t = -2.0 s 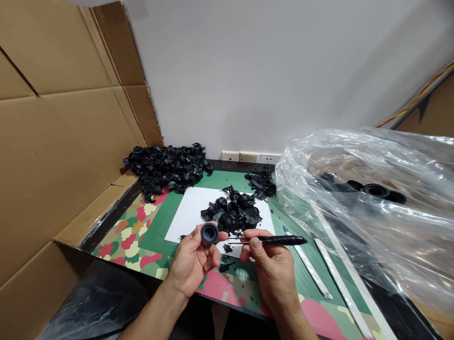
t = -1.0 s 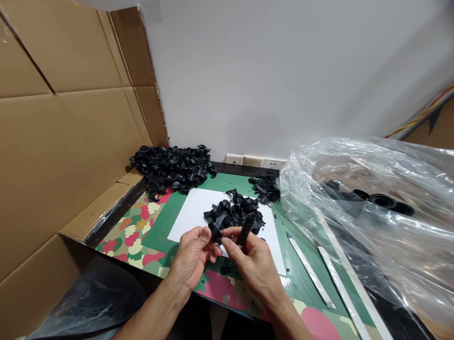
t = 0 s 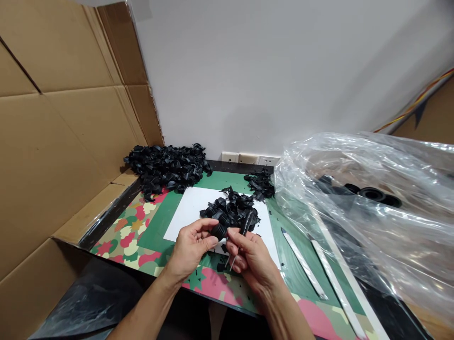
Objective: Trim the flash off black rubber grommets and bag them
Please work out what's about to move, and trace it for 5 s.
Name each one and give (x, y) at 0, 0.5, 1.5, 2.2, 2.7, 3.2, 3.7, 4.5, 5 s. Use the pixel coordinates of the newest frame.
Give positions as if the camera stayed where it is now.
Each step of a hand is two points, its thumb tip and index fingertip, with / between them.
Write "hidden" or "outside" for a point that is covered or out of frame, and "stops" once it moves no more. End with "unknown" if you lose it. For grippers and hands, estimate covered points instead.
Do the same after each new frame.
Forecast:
black-handled trimming tool: (245, 230) (241, 235) (241, 233) (275, 241) (268, 245) (267, 244) (287, 261) (267, 247) (256, 278)
black ribbed rubber grommet: (221, 231) (217, 233) (216, 232) (212, 234) (217, 239) (217, 239) (222, 246) (218, 242) (222, 247)
left hand: (219, 239)/(219, 224) (219, 240)/(217, 226) (218, 232)/(216, 223) (213, 234)/(216, 227) (217, 239)/(221, 233) (217, 241)/(223, 233) (218, 245)/(224, 238) (218, 245)/(223, 234) (221, 247)/(224, 240)
right hand: (228, 228)/(231, 240) (221, 233)/(225, 242) (220, 231)/(225, 239) (257, 237)/(241, 232) (242, 239)/(239, 235) (241, 238)/(239, 235) (253, 238)/(248, 236) (241, 240)/(237, 239) (237, 249)/(230, 248)

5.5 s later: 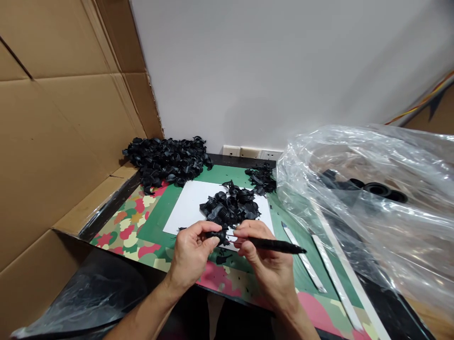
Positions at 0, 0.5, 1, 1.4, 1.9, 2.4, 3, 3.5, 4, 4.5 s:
black-handled trimming tool: (270, 245) (271, 242) (270, 243) (268, 239) (255, 234) (270, 237) (264, 236) (264, 236) (248, 228) (249, 235)
black ribbed rubber grommet: (216, 236) (217, 238) (217, 239) (218, 239) (218, 239) (216, 236) (215, 233) (211, 222) (205, 223) (208, 228)
left hand: (217, 239)/(221, 230) (217, 239)/(223, 230) (217, 239)/(223, 231) (217, 240)/(223, 232) (218, 238)/(225, 233) (218, 237)/(221, 228) (218, 238)/(220, 226) (211, 215)/(215, 220) (203, 213)/(210, 224) (206, 221)/(214, 221)
right hand: (244, 240)/(236, 237) (243, 238)/(239, 234) (243, 240)/(238, 236) (243, 237)/(238, 234) (244, 233)/(234, 239) (252, 232)/(244, 232) (255, 231)/(245, 239) (252, 231)/(244, 239) (233, 231)/(230, 236) (233, 238)/(231, 243)

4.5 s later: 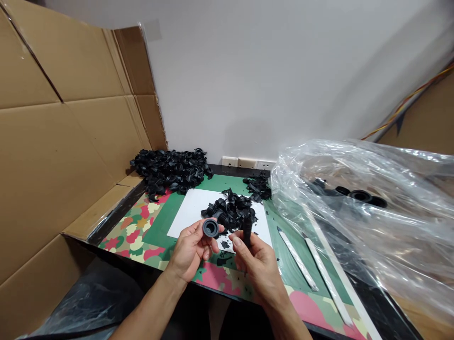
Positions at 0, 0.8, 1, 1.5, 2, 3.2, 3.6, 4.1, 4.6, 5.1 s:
black-handled trimming tool: (247, 234) (254, 259) (249, 255) (418, 214) (340, 205) (223, 213) (222, 220) (217, 213) (211, 211) (213, 208)
black ribbed rubber grommet: (210, 229) (215, 253) (218, 254) (352, 196) hidden hidden hidden hidden hidden hidden
left hand: (209, 222)/(215, 223) (221, 264)/(213, 232) (223, 265)/(218, 229) (220, 209)/(214, 191) (220, 200)/(222, 202) (216, 222)/(210, 208) (219, 220)/(211, 212) (217, 218)/(216, 216) (213, 218)/(210, 214) (210, 214)/(207, 213)
right hand: (233, 235)/(231, 242) (234, 262)/(234, 261) (230, 257)/(231, 245) (361, 199)/(360, 194) (300, 204)/(295, 206) (217, 213)/(212, 213) (225, 218)/(217, 220) (218, 219)/(218, 216) (216, 219)/(215, 212) (214, 213)/(210, 213)

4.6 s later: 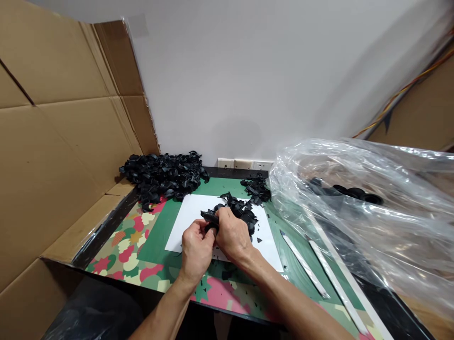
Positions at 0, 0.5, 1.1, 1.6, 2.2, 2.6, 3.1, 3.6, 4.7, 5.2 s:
black-handled trimming tool: (212, 220) (214, 217) (219, 227) (221, 213) (247, 208) (238, 225) (223, 232) (238, 209) (243, 226) (252, 224)
black ribbed rubber grommet: (207, 229) (204, 226) (205, 229) (210, 226) (207, 225) (216, 227) (215, 235) (215, 237) (222, 245) (219, 241)
ragged clump of untrimmed black grommets: (233, 218) (232, 221) (231, 220) (232, 222) (235, 234) (245, 232) (249, 235) (241, 231) (254, 233) (252, 234)
left hand: (215, 229)/(213, 224) (212, 225)/(209, 223) (214, 230)/(210, 223) (215, 225)/(212, 223) (208, 222)/(205, 218) (218, 228)/(215, 219) (233, 242)/(221, 238) (218, 235)/(214, 227) (230, 253)/(226, 237) (228, 250)/(222, 233)
right hand: (218, 228)/(216, 220) (216, 222)/(212, 223) (214, 229)/(212, 233) (219, 209)/(220, 216) (240, 208)/(236, 204) (226, 225)/(222, 229) (234, 227)/(227, 225) (233, 209)/(232, 213) (230, 230)/(234, 232) (240, 224)/(242, 231)

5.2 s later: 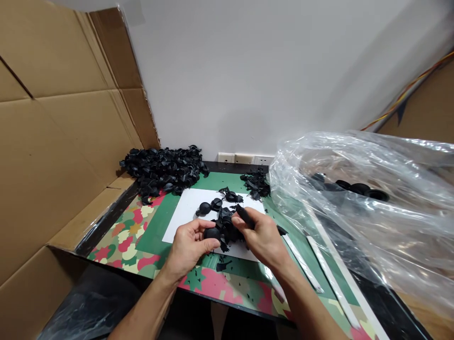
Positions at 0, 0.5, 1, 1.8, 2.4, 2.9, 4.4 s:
black-handled trimming tool: (245, 218) (238, 237) (240, 230) (217, 243) (252, 228) (266, 223) (249, 251)
black ribbed rubber grommet: (212, 234) (213, 229) (217, 234) (210, 231) (197, 224) (201, 229) (210, 240)
left hand: (221, 242)/(216, 226) (220, 230)/(203, 220) (215, 230)/(213, 222) (217, 228)/(214, 224) (192, 220)/(203, 218) (189, 220)/(206, 214) (204, 220)/(222, 236)
right hand: (234, 218)/(235, 225) (220, 234)/(223, 238) (228, 228)/(221, 221) (217, 231)/(213, 229) (238, 222)/(238, 225) (254, 220)/(244, 225) (219, 249)/(220, 244)

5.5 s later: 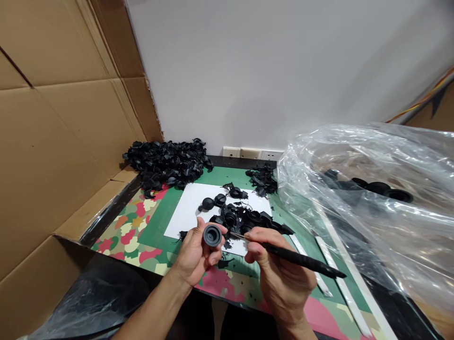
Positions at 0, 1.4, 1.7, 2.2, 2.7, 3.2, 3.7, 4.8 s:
black-handled trimming tool: (287, 255) (284, 244) (276, 236) (292, 235) (259, 261) (249, 257) (257, 270) (253, 266)
black ribbed rubber grommet: (212, 236) (213, 238) (211, 249) (206, 240) (210, 244) (212, 244) stops
left hand: (203, 213)/(224, 232) (211, 217)/(222, 235) (221, 226)/(224, 236) (213, 216)/(212, 234) (211, 215)/(215, 239) (214, 216)/(217, 237) stops
right hand: (249, 243)/(248, 241) (253, 235)/(252, 232) (252, 229)/(249, 227) (266, 229)/(262, 228) (227, 253)/(227, 249) (221, 250)/(219, 249) (229, 253)/(226, 253) (226, 254)/(224, 251)

